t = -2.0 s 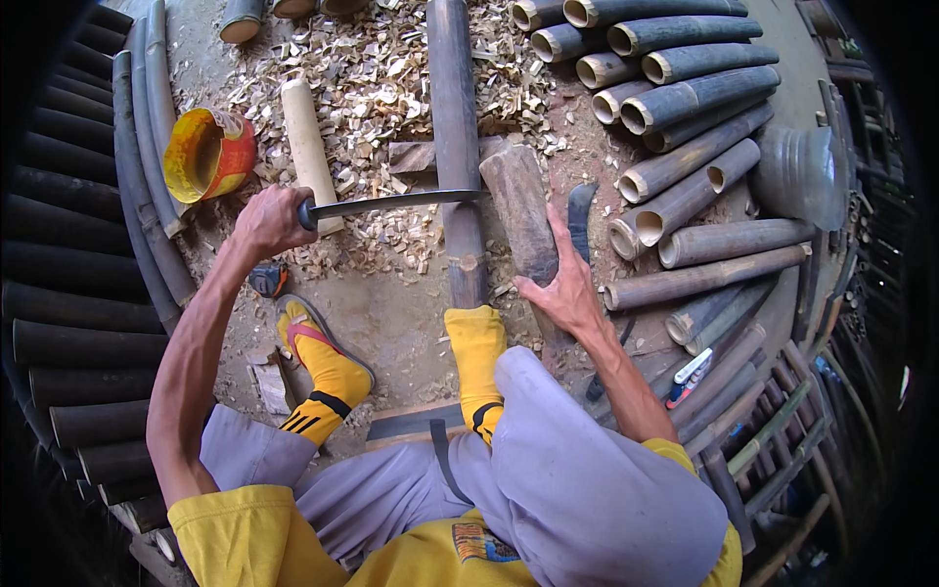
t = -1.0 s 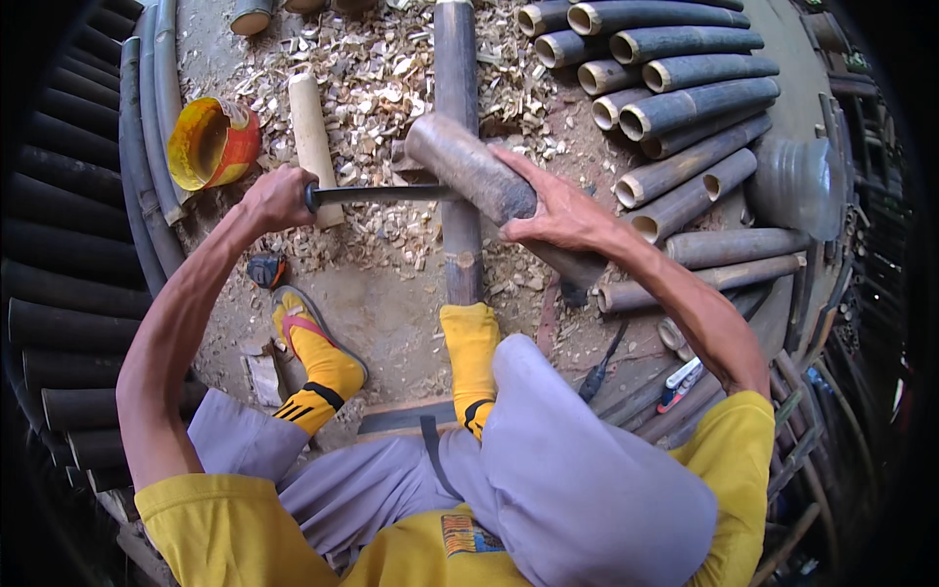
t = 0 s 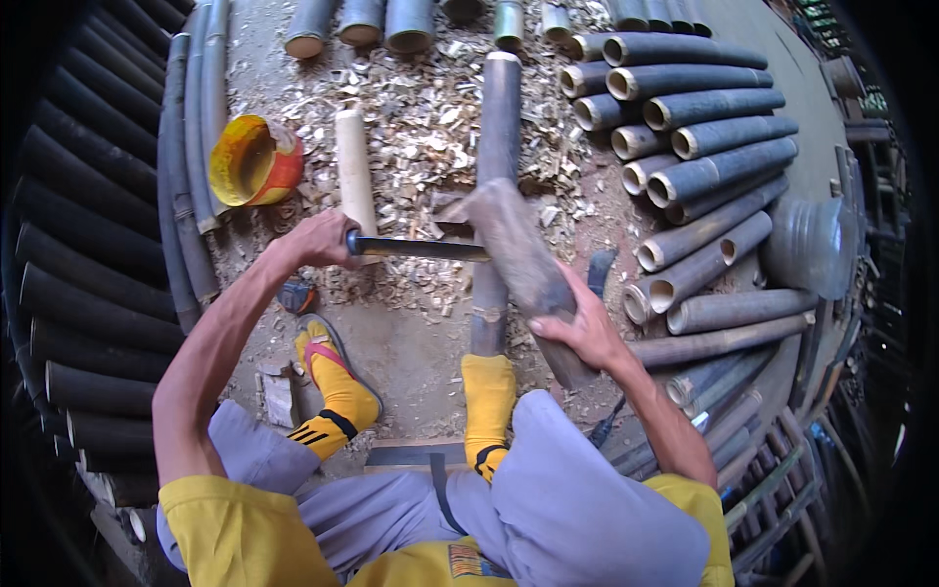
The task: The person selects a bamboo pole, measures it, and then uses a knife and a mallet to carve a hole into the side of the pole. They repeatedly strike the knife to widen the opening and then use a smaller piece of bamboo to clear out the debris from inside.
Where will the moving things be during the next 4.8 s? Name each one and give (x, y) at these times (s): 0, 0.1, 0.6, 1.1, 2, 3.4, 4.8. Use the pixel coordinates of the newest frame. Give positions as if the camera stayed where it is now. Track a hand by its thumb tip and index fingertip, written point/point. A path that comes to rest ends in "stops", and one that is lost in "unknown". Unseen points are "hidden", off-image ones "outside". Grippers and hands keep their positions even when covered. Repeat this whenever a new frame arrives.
long-bladed machete: (393, 247) (396, 245) (396, 245) (405, 244) (403, 257) (402, 292) (406, 278)
wooden mallet: (528, 271) (552, 295) (563, 357) (582, 341) (578, 277) (511, 421) (460, 482)
short pale bamboo tube: (355, 176) (355, 176) (318, 108) (321, 91) stops
left hand: (354, 257)/(350, 241) (367, 227)/(342, 215) (349, 123)/(317, 111) (339, 263)/(339, 247) (347, 286)/(346, 272) (334, 287)/(343, 271) (339, 273)/(350, 258)
right hand: (534, 330)/(552, 261) (550, 356)/(575, 292) (553, 408)/(581, 369) (566, 389)/(600, 345) (557, 330)/(586, 283) (560, 386)/(547, 348) (513, 402)/(495, 387)

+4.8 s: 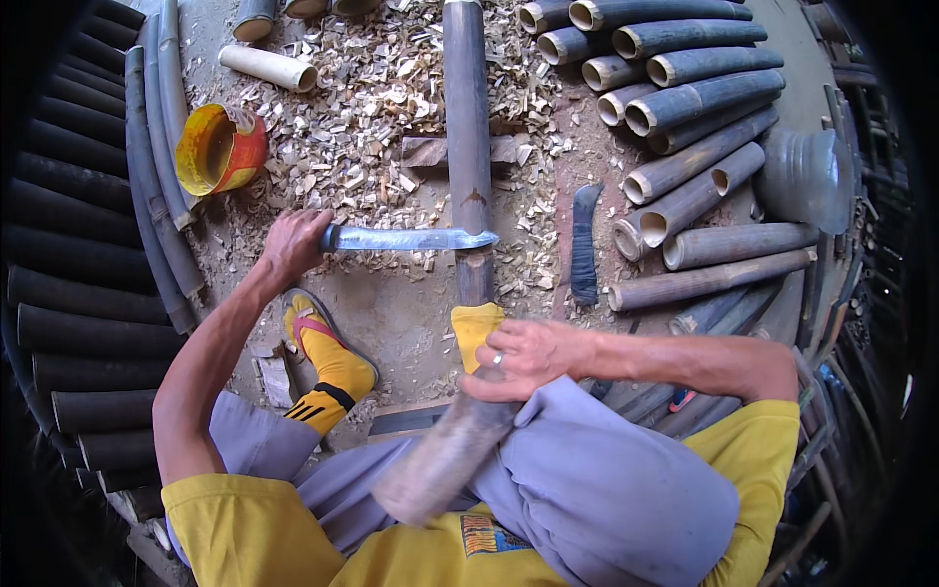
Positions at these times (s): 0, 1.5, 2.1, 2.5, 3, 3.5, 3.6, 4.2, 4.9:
long-bladed machete: (381, 239) (364, 199) (367, 199) (371, 199) (373, 203) (373, 204) (375, 202) (376, 260) (358, 202)
wooden mallet: (458, 445) (557, 317) (585, 206) (494, 99) (486, 90) (493, 185) (514, 111) (552, 248) (557, 298)
left hand: (316, 245)/(324, 228) (313, 225)/(307, 208) (311, 214)/(306, 205) (312, 213)/(309, 202) (313, 217)/(314, 209) (315, 225)/(314, 214) (317, 226)/(313, 215) (332, 256)/(330, 250) (317, 229)/(308, 219)
right hand: (504, 353)/(482, 338) (553, 367)/(585, 308) (562, 282)/(634, 187) (516, 183)/(528, 57) (518, 170)/(509, 49) (509, 237)/(513, 129) (506, 200)/(555, 72) (541, 300)/(584, 229) (544, 348)/(587, 291)

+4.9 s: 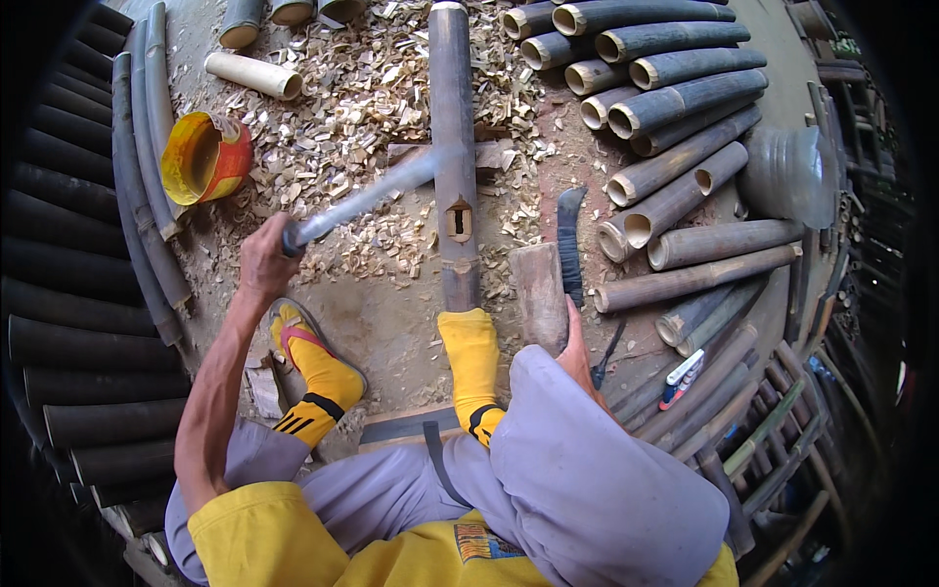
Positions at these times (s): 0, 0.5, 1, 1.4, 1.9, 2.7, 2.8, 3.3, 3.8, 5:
long-bladed machete: (340, 211) (371, 260) (363, 254) (367, 250) (367, 247) (369, 251) (371, 245) (349, 132) (369, 217) (361, 231)
wooden mallet: (541, 301) (525, 277) (500, 299) (466, 373) (470, 282) (440, 389) (454, 320) (576, 217) (554, 219) (544, 273)
left hand: (300, 239)/(291, 229) (312, 261)/(313, 251) (309, 257)/(310, 242) (307, 252)/(313, 235) (307, 249)/(312, 235) (308, 245)/(313, 228) (308, 244)/(314, 227) (319, 198)/(311, 184) (323, 238)/(315, 228) (311, 243)/(308, 230)
right hand: (530, 350)/(571, 293) (517, 331)/(554, 278) (521, 342)/(538, 284) (518, 341)/(497, 299) (512, 307)/(501, 259) (499, 345)/(482, 305) (503, 325)/(491, 282) (559, 263)/(591, 217) (551, 273)/(591, 190) (536, 302)/(565, 239)

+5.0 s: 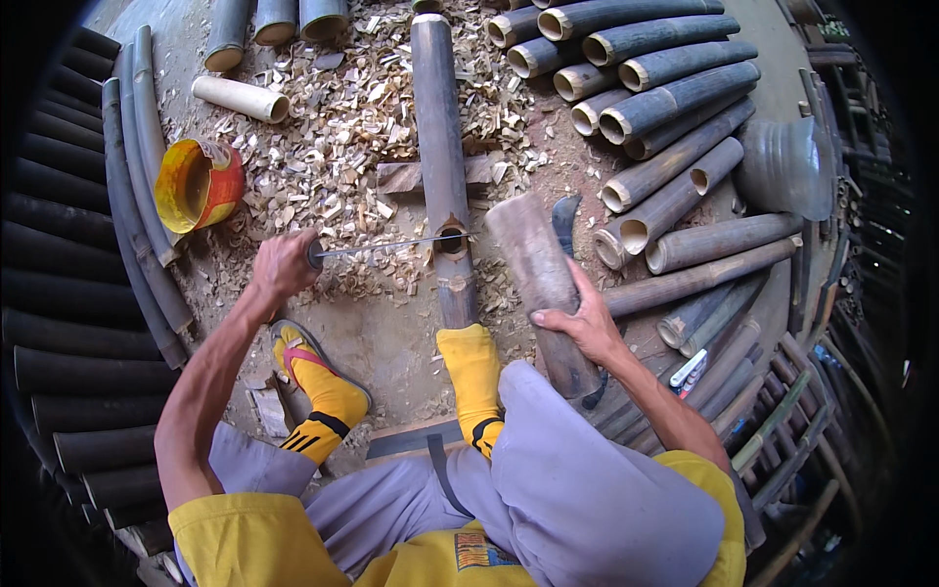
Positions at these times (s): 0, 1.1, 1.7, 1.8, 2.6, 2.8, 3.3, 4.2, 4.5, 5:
long-bladed machete: (359, 249) (372, 254) (325, 181) (321, 185) (320, 197) stops
wooden mallet: (543, 286) (455, 322) (531, 338) (517, 343) (518, 359) (517, 361) (512, 346) stops
small dark bamboo chip: (329, 60) (329, 60) (329, 60) (329, 60) (340, 56) (321, 57) (514, 301) hidden hidden hidden
left hand: (311, 263)/(307, 249) (319, 260)/(324, 243) (322, 238)/(299, 225) (317, 242)/(292, 228) (350, 69)/(332, 49) (327, 58)/(318, 51) (502, 305)/(500, 264) (447, 327)/(418, 326) (467, 356)/(460, 362) (428, 265)/(440, 237)
right hand: (536, 317)/(564, 250) (500, 328)/(477, 302) (535, 396)/(563, 362) (533, 399)/(560, 367) (535, 420)/(561, 397) (530, 419)/(552, 395) (524, 330)/(525, 305) unknown

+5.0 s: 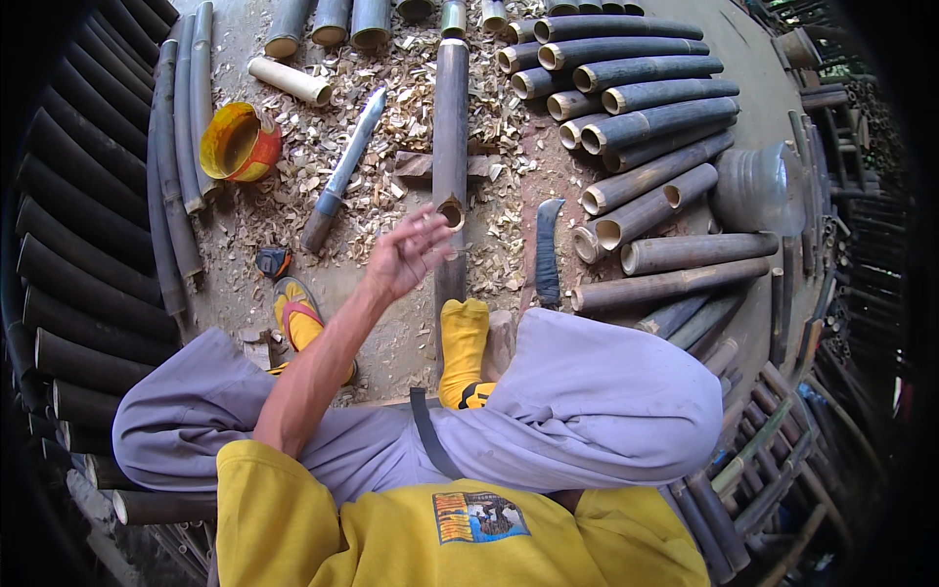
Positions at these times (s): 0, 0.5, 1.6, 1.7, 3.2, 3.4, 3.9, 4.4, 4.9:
curved carving knife with black wrapped handle: (546, 255) (546, 255) (546, 255) (546, 255) (282, 154) (229, 152) (277, 146) (481, 277) (486, 270)
left hand: (426, 233)/(439, 217) (454, 261)/(441, 252) (453, 262)/(442, 253) (453, 263)/(443, 254) (458, 259)/(458, 230) (462, 258)/(460, 228) (455, 267)/(444, 241) (452, 260)/(436, 249) (454, 260)/(439, 250)

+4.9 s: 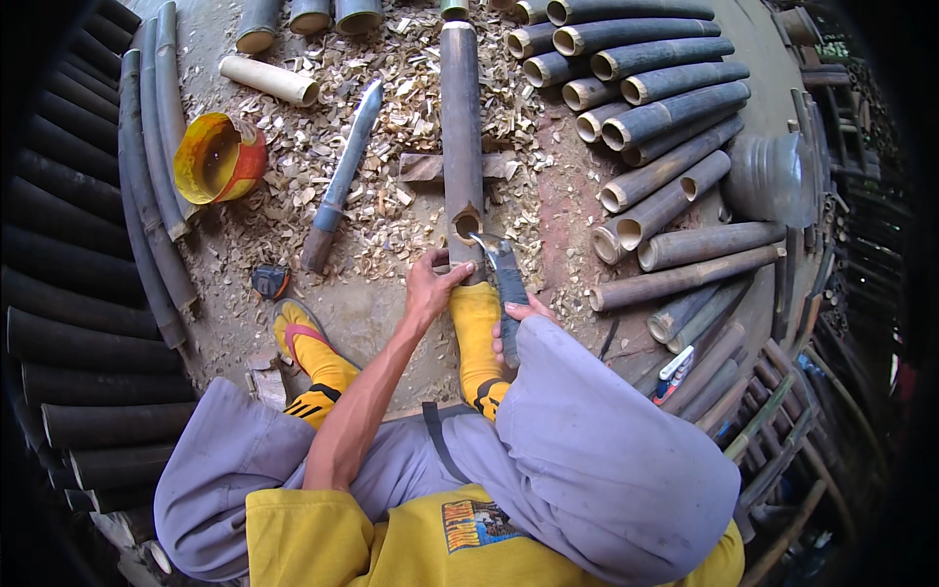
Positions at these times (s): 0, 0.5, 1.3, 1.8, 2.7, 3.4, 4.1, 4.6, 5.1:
curved carving knife with black wrapped handle: (508, 282) (487, 265) (215, 171) (455, 228) (493, 270) (511, 280) (505, 272) (499, 282) (295, 176)
right hand: (505, 307)/(509, 301) (483, 299)/(490, 281) (224, 182)/(214, 166) (454, 274)/(451, 251) (484, 295)/(489, 288) (503, 306)/(509, 302) (496, 295)/(501, 293) (494, 301)/(499, 298) (310, 208)/(286, 154)

